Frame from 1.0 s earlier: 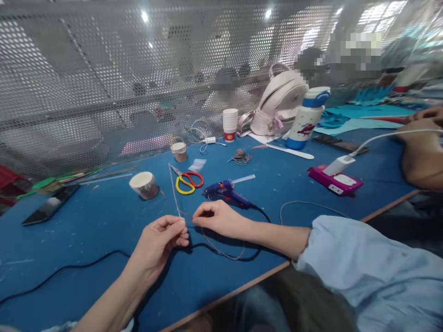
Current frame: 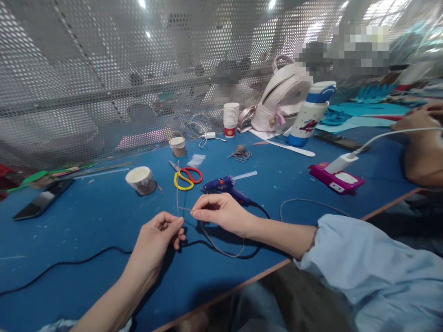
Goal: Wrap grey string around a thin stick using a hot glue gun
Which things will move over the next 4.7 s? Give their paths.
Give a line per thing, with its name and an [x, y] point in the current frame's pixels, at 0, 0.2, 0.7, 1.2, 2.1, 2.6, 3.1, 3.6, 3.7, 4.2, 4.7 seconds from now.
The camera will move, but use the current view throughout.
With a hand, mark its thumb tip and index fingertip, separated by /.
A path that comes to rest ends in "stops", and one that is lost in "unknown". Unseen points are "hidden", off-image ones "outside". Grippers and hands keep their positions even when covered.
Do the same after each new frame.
thin stick: [178, 192] [178, 190] [182, 191] [180, 188] [184, 190] [188, 191] [193, 212] [187, 210] [188, 209] [190, 213] [187, 213]
left hand: [187, 217]/[180, 227] [184, 215]/[180, 221] [178, 213]/[177, 217] [173, 212]/[175, 219] [178, 210]/[177, 225] [176, 211]/[177, 226] [169, 223]/[169, 242] [165, 219]/[166, 224] [164, 218]/[167, 226] [169, 218]/[169, 226] [175, 221]/[170, 218]
right hand: [193, 215]/[194, 215] [193, 215]/[194, 215] [191, 218]/[192, 219] [189, 224]/[189, 226] [188, 226]/[187, 228] [199, 209]/[197, 211] [213, 199]/[209, 199] [207, 200]/[209, 205] [208, 200]/[210, 204] [209, 210]/[211, 211] [210, 208]/[213, 211]

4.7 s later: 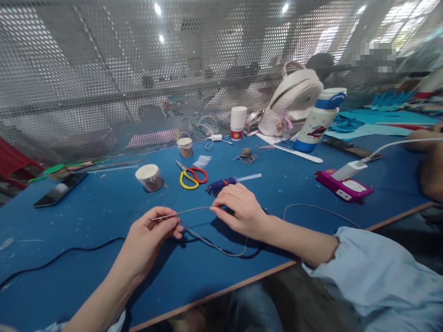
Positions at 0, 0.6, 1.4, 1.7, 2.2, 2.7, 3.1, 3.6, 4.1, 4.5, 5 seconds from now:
thin stick: [192, 210] [196, 207] [164, 181] [170, 185] [184, 189] [187, 191] stops
grey string: [242, 254] [242, 254] [235, 247] [233, 247] [231, 259] stops
blue hot glue gun: [221, 185] [221, 185] [221, 185] [225, 186] [207, 199] [207, 205] [207, 206] [208, 204] [208, 209] stops
left hand: [180, 217]/[175, 214] [187, 224]/[184, 225] [163, 203]/[160, 206] [167, 204]/[165, 207] [174, 205]/[170, 210] [177, 206]/[174, 212] stops
right hand: [214, 207]/[216, 210] [212, 198]/[214, 199] [286, 162]/[279, 163] [233, 199]/[228, 195] [203, 210]/[209, 210] [202, 215]/[211, 216] [202, 217]/[211, 217] [204, 215]/[211, 216] [203, 221]/[216, 220] stops

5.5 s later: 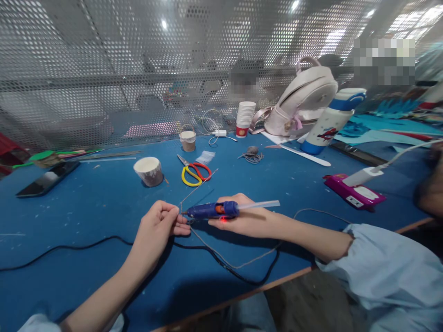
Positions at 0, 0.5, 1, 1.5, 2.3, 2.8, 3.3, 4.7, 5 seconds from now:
thin stick: [193, 190] [194, 191] [193, 190] [193, 190] [180, 183] [180, 182] [180, 183] [165, 178] [163, 179]
grey string: [238, 267] [239, 268] [238, 268] [238, 268] [243, 258] [240, 260] [242, 263] [235, 257] [234, 257]
blue hot glue gun: [213, 210] [214, 211] [215, 208] [215, 210] [235, 189] stops
left hand: [182, 205]/[177, 210] [182, 206]/[178, 211] [181, 205]/[177, 211] [182, 205]/[177, 210] [172, 199]/[167, 204] [171, 201]/[167, 204] [172, 200]/[168, 203] [176, 204]/[172, 206] [174, 205]/[171, 206]
right hand: [209, 223]/[223, 222] [209, 222]/[222, 221] [209, 220]/[222, 219] [209, 224]/[221, 221] [246, 197]/[255, 194] [164, 223]/[175, 209] [171, 214]/[177, 211] [178, 211]/[179, 212] [180, 210]/[181, 211]

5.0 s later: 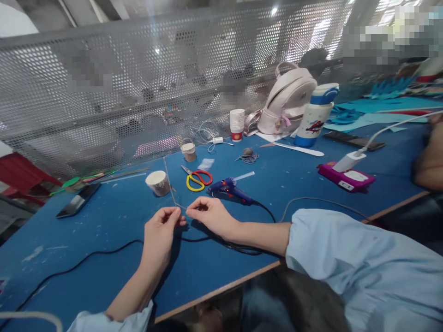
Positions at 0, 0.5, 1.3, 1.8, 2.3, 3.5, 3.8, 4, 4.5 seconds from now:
thin stick: [170, 188] [175, 184] [187, 205] [186, 205] [188, 205] [190, 206] stops
grey string: [239, 248] [239, 247] [246, 247] stops
right hand: [188, 212]/[188, 213] [188, 213]/[188, 213] [199, 199]/[193, 205] [200, 201]/[199, 205] [203, 201]/[201, 205] [204, 204]/[203, 206] [203, 204]/[203, 208] stops

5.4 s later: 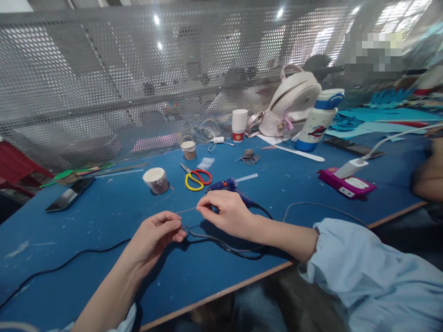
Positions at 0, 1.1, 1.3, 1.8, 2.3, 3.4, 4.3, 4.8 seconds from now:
thin stick: [189, 209] [190, 210] [191, 206] [191, 205] [190, 204] [191, 211] [195, 215] [171, 192]
left hand: [184, 221]/[179, 221] [193, 222]/[188, 228] [193, 222]/[189, 228] [183, 216]/[180, 219] [181, 213]/[175, 215] [184, 216]/[179, 217] [179, 215]/[178, 228] [154, 203]/[155, 208]
right hand: [200, 206]/[200, 211] [200, 207]/[203, 210] [201, 203]/[203, 207] [203, 202]/[205, 207] [202, 203]/[203, 207] [198, 207]/[204, 217] [202, 208]/[207, 219] [236, 202]/[257, 207]

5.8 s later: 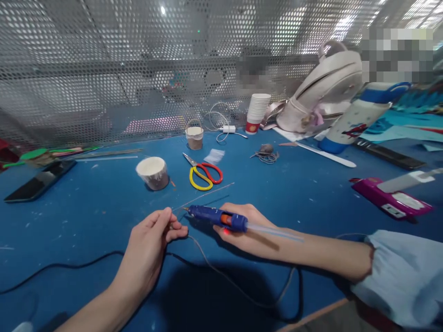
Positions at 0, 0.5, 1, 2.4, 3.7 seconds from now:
blue hot glue gun: [219, 218] [216, 223] [218, 222] [218, 226] [215, 230]

